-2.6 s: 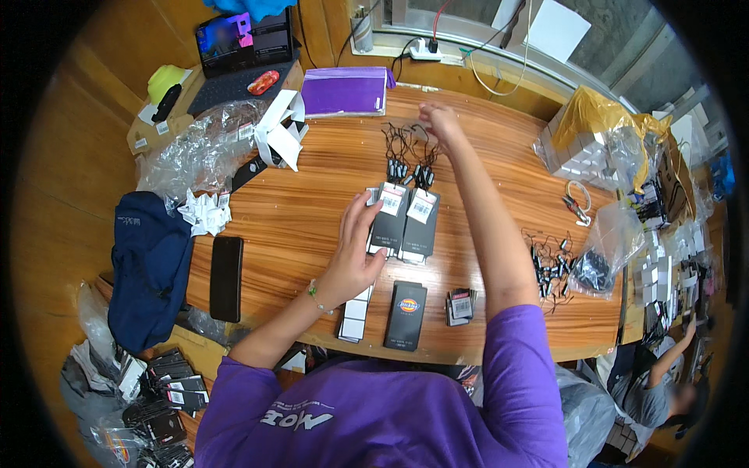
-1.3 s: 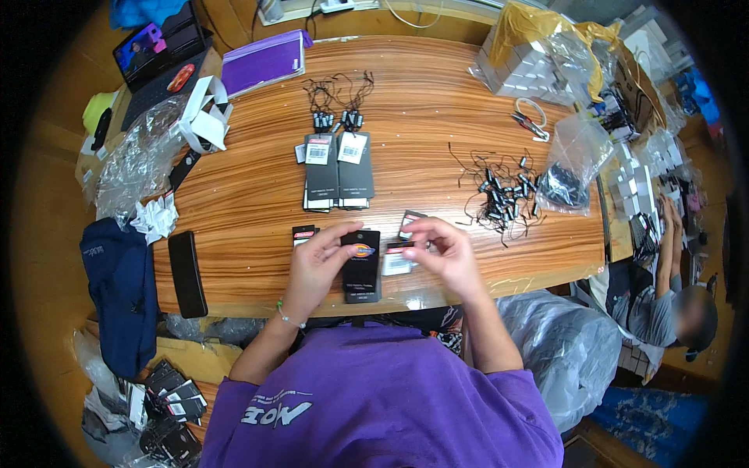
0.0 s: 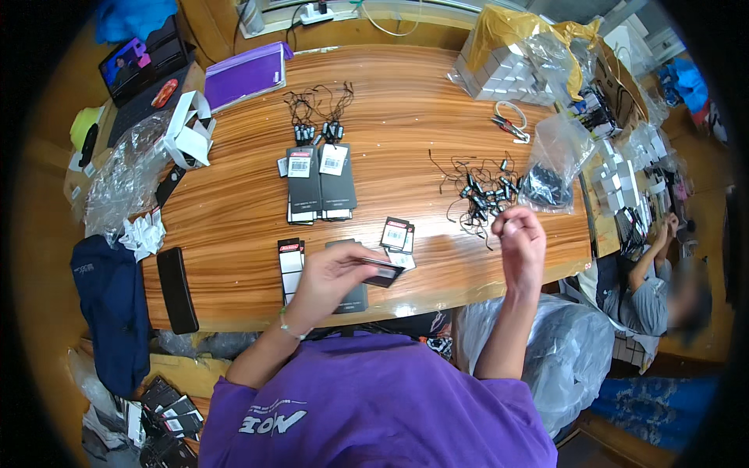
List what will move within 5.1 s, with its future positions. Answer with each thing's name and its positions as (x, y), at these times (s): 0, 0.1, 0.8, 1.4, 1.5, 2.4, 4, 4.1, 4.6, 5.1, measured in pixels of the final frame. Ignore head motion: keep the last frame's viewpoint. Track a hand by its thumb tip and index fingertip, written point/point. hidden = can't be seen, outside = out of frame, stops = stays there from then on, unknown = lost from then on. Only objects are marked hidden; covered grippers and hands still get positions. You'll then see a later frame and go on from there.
black Dickies logo hang tag: (379, 274) (387, 277) (401, 276) (373, 228) (373, 230) (360, 249) (371, 283) (384, 313) (391, 244) (340, 269)
small barcode tag: (382, 266) (389, 269) (404, 273) (378, 227) (377, 229) (380, 234) hidden hidden hidden hidden
long narrow tag with white labels: (291, 269) (291, 269) (291, 269) (291, 269) (291, 269) (291, 269) (291, 269) (291, 269) (291, 274) (320, 257)
black string with plastic seal: (494, 227) (485, 230) (431, 227) (401, 231) (395, 234) (369, 261) (361, 276) (367, 289) (436, 230) (355, 238)
left hand: (363, 269)/(368, 257) (378, 272)/(384, 261) (400, 270)/(405, 262) (368, 232)/(369, 214) (369, 233)/(370, 215) (377, 244)/(377, 232) (364, 275)/(363, 244) (351, 272)/(345, 235) (295, 262)/(281, 230) (329, 246)/(321, 231)
right hand: (514, 222)/(513, 209) (492, 228)/(492, 216) (481, 180)/(486, 170) (401, 236)/(408, 221) (394, 236)/(402, 221) (392, 231)/(400, 213) (471, 236)/(464, 221) (472, 240)/(466, 225) (483, 224)/(496, 194) (355, 243)/(356, 218)

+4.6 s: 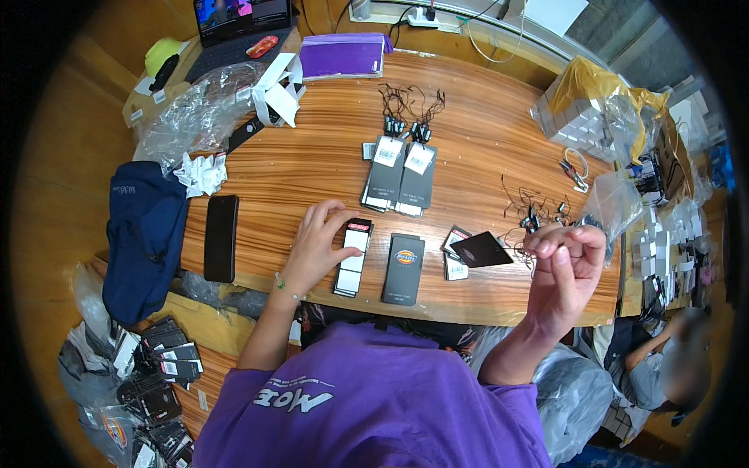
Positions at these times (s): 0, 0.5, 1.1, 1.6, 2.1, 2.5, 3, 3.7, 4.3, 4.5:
black Dickies logo hang tag: (481, 249) (427, 260) (429, 259) (437, 264) (441, 268) (445, 271) (451, 251) (442, 251) (432, 247) (435, 258)
long narrow tag with white labels: (352, 256) (417, 245) (435, 240) (438, 241) (389, 196) (444, 241) (454, 231) hidden hidden hidden
black string with plastic seal: (518, 247) (444, 236) (447, 234) (444, 230) (446, 237) (474, 231) (476, 226) (437, 226) (438, 230) (434, 234)
left hand: (355, 247)/(351, 212) (412, 238)/(410, 222) (424, 239)/(430, 223) (428, 243)/(433, 230) (426, 256)/(439, 247) (427, 248)/(429, 243) (442, 246)/(442, 230) (426, 221)/(432, 212) (427, 228)/(433, 220) (425, 234)/(430, 227)
right hand: (557, 251)/(573, 229) (441, 242)/(452, 219) (448, 237)/(460, 217) (449, 232)/(459, 215) (458, 231)/(448, 231) (551, 209)/(543, 205) (536, 196)/(529, 193) (447, 233)/(459, 212) (448, 235)/(458, 215) (441, 239)/(450, 216)

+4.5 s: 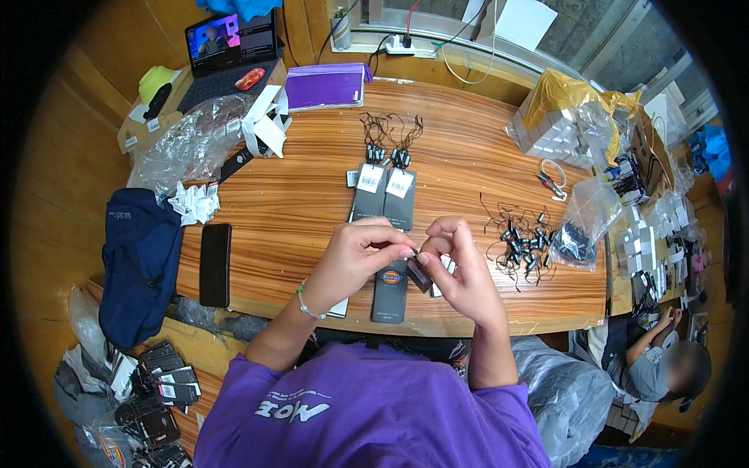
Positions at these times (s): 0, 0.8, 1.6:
black Dickies logo hang tag: (418, 275) (413, 286) (396, 252)
small barcode tag: hidden (414, 279) (409, 231)
black string with plastic seal: (415, 253) (421, 255) (442, 196)
left hand: (407, 253)/(411, 247) (415, 250)/(416, 244) (403, 231)/(405, 206)
right hand: (422, 257)/(430, 235) (425, 250)/(423, 227) (460, 178)/(442, 181)

